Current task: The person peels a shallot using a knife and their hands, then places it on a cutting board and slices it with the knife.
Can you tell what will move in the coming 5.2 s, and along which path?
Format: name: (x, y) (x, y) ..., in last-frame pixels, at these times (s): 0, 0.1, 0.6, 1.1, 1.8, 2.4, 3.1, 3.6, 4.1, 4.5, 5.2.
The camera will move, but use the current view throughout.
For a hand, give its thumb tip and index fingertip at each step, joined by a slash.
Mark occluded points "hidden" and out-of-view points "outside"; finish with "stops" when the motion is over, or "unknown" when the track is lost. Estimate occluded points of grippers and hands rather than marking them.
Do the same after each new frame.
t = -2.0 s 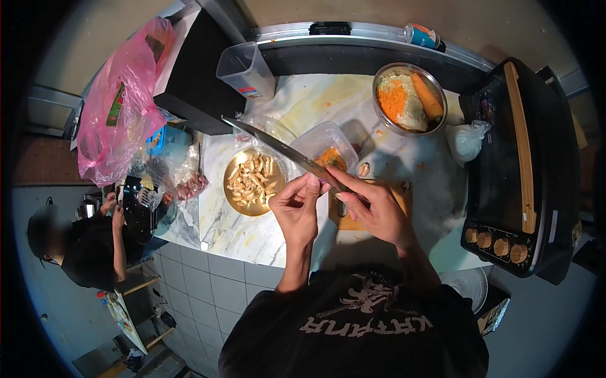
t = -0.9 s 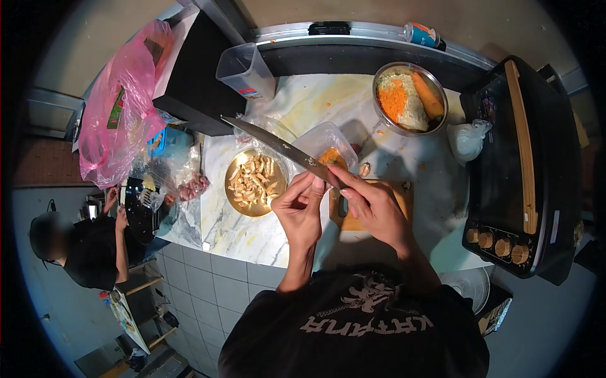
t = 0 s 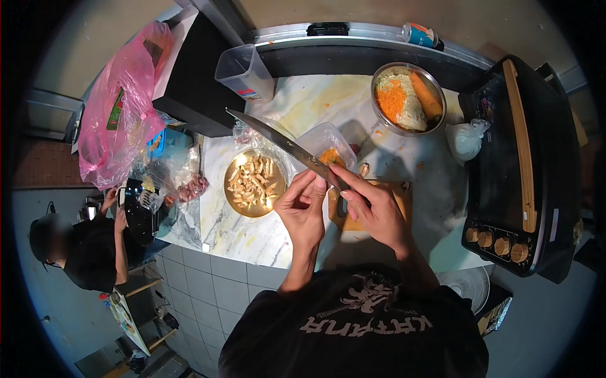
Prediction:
large kitchen knife: (297, 153) (296, 155) (298, 151) (296, 164) (298, 165) (300, 161) (297, 162) (309, 140) (288, 159) (305, 137) (289, 157)
small purple shallot: (322, 180) (322, 181) (324, 181) (332, 173) (327, 176) (328, 184) (327, 188) (320, 176) (319, 180) (314, 175) (316, 181)
left hand: (321, 183)/(316, 170) (321, 182)/(316, 168) (318, 185)/(318, 169) (322, 187)/(325, 167) (325, 187)/(327, 172) (326, 184)/(329, 174) (325, 187)/(328, 178) (311, 182)/(317, 165) (317, 180)/(319, 165) (306, 174)/(312, 160) (313, 180)/(310, 167)
right hand: (343, 197)/(338, 163) (342, 200)/(335, 168) (344, 196)/(337, 167) (351, 205)/(343, 171) (348, 210)/(339, 173) (348, 207)/(339, 173) (344, 205)/(337, 172) (352, 191)/(346, 167) (341, 202)/(331, 172) (348, 185)/(340, 160) (339, 194)/(326, 170)

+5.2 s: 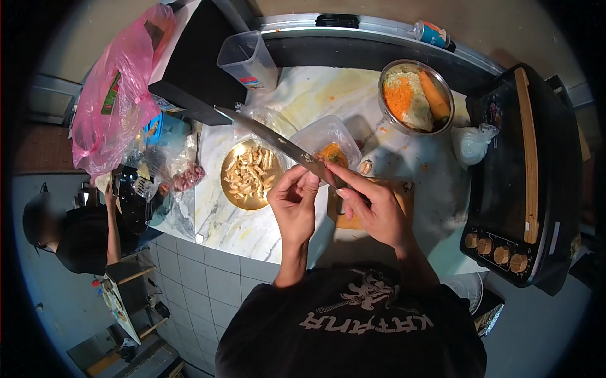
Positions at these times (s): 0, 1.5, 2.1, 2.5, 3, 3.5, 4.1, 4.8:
large kitchen knife: (291, 150) (307, 130) (313, 124) (298, 134) (289, 154) (290, 157) (299, 152) (333, 135)
small purple shallot: (318, 177) (315, 166) (315, 164) (314, 166) (319, 166) (321, 168) (322, 171) (336, 169)
left hand: (315, 175)/(312, 162) (305, 170)/(312, 154) (306, 167)/(314, 149) (309, 171)/(310, 153) (317, 180)/(315, 156) (317, 178)/(320, 161) (318, 172)/(320, 155) (332, 171)/(331, 150)
right hand: (343, 192)/(330, 166) (348, 177)/(341, 163) (352, 173)/(352, 160) (347, 185)/(345, 171) (337, 200)/(333, 171) (340, 201)/(336, 174) (350, 194)/(341, 173) (373, 183)/(350, 174)

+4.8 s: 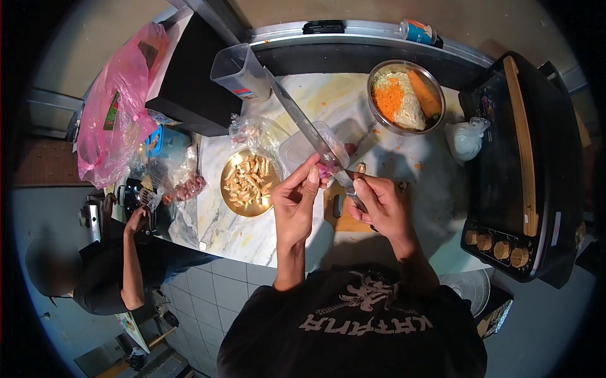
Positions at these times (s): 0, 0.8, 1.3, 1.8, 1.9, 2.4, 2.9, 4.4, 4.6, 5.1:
large kitchen knife: (316, 140) (323, 143) (382, 138) (421, 157) (398, 150) (356, 183) (351, 185) (356, 166) (357, 162) (352, 175)
small purple shallot: (322, 172) (322, 156) (377, 165) (384, 179) (384, 179) (382, 181) (377, 185) (380, 181) (376, 190) (382, 176)
clear square plastic tub with vegetable scraps: (314, 149) (341, 148) (389, 157) (387, 148) stops
left hand: (317, 174)/(316, 155) (320, 156)/(319, 143) (380, 165)/(383, 152) (384, 185)/(383, 166) (383, 188)/(385, 170) (379, 196)/(380, 172) (372, 196)/(373, 179) (374, 188)/(381, 175) stops
right hand: (357, 184)/(335, 177) (362, 178)/(363, 171) (411, 187)/(406, 184) (438, 202)/(431, 180) (419, 212)/(418, 185) (392, 224)/(405, 182) (391, 224)/(397, 189) (395, 214)/(395, 180) (397, 209)/(395, 178) (392, 218)/(397, 177)

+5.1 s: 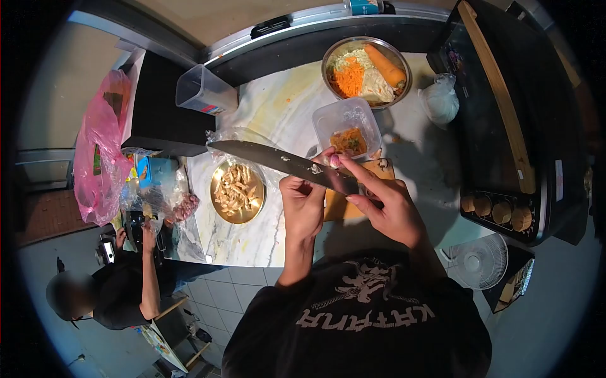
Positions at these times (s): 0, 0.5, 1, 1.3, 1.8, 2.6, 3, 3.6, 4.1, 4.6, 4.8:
large kitchen knife: (299, 167) (298, 163) (300, 164) (298, 165) (299, 150) (303, 123) (307, 122) (322, 108) (326, 105) (285, 153) (283, 156)
small purple shallot: (335, 161) (333, 161) (334, 164) (331, 167) (326, 173) (323, 166) (328, 171) (322, 162) stops
left hand: (331, 173)/(332, 161) (327, 175)/(326, 160) (328, 177)/(331, 167) (326, 177)/(329, 167) (318, 170)/(328, 159) (312, 166)/(328, 155) (321, 173)/(329, 156) (314, 166)/(324, 150) (317, 163)/(321, 149) (325, 173)/(319, 150) (325, 173)/(322, 152)
right hand: (354, 201)/(345, 159) (349, 195)/(344, 154) (351, 199)/(344, 160) (350, 199)/(340, 165) (353, 191)/(341, 166) (356, 177)/(347, 159) (360, 178)/(351, 158) (362, 160)/(356, 142) (365, 159)/(361, 140) (340, 193)/(330, 156) (339, 193)/(328, 157)

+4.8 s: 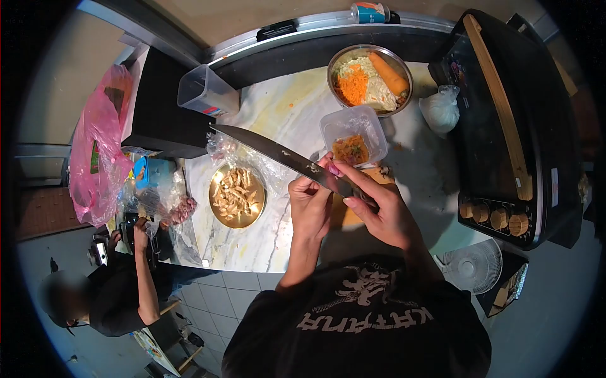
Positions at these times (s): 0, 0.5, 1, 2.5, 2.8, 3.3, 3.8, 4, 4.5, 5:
large kitchen knife: (295, 162) (296, 159) (303, 146) (331, 116) (332, 115) (299, 164) (305, 153) (306, 150) (299, 180) (300, 172)
left hand: (333, 179)/(330, 158) (330, 182)/(330, 163) (328, 177)/(337, 165) (331, 174)/(337, 158) (333, 174)/(335, 156) (330, 177)/(332, 164) (331, 175)/(334, 159) (330, 176)/(333, 161) (336, 184)/(333, 172) (338, 184)/(334, 165)
right hand: (350, 200)/(341, 164) (350, 201)/(341, 170) (355, 197)/(347, 172) (370, 168)/(363, 152) (369, 171)/(370, 152) (352, 202)/(347, 163) (353, 197)/(347, 167) (352, 195)/(347, 167) (354, 208)/(348, 167) (354, 208)/(346, 169)

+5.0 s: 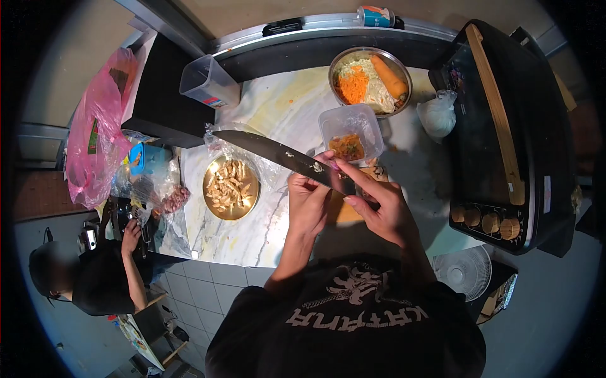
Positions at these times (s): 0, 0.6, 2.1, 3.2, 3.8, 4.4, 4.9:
large kitchen knife: (297, 162) (301, 158) (311, 174) (310, 171) (315, 163) (320, 156) (322, 151)
small purple shallot: (333, 164) (332, 168) (341, 181) stops
right hand: (349, 201)/(342, 161) (351, 201)/(343, 164) (356, 220)/(352, 184) (356, 219)/(353, 183) (355, 212)/(350, 182) (357, 208)/(351, 176) (358, 206)/(351, 179)

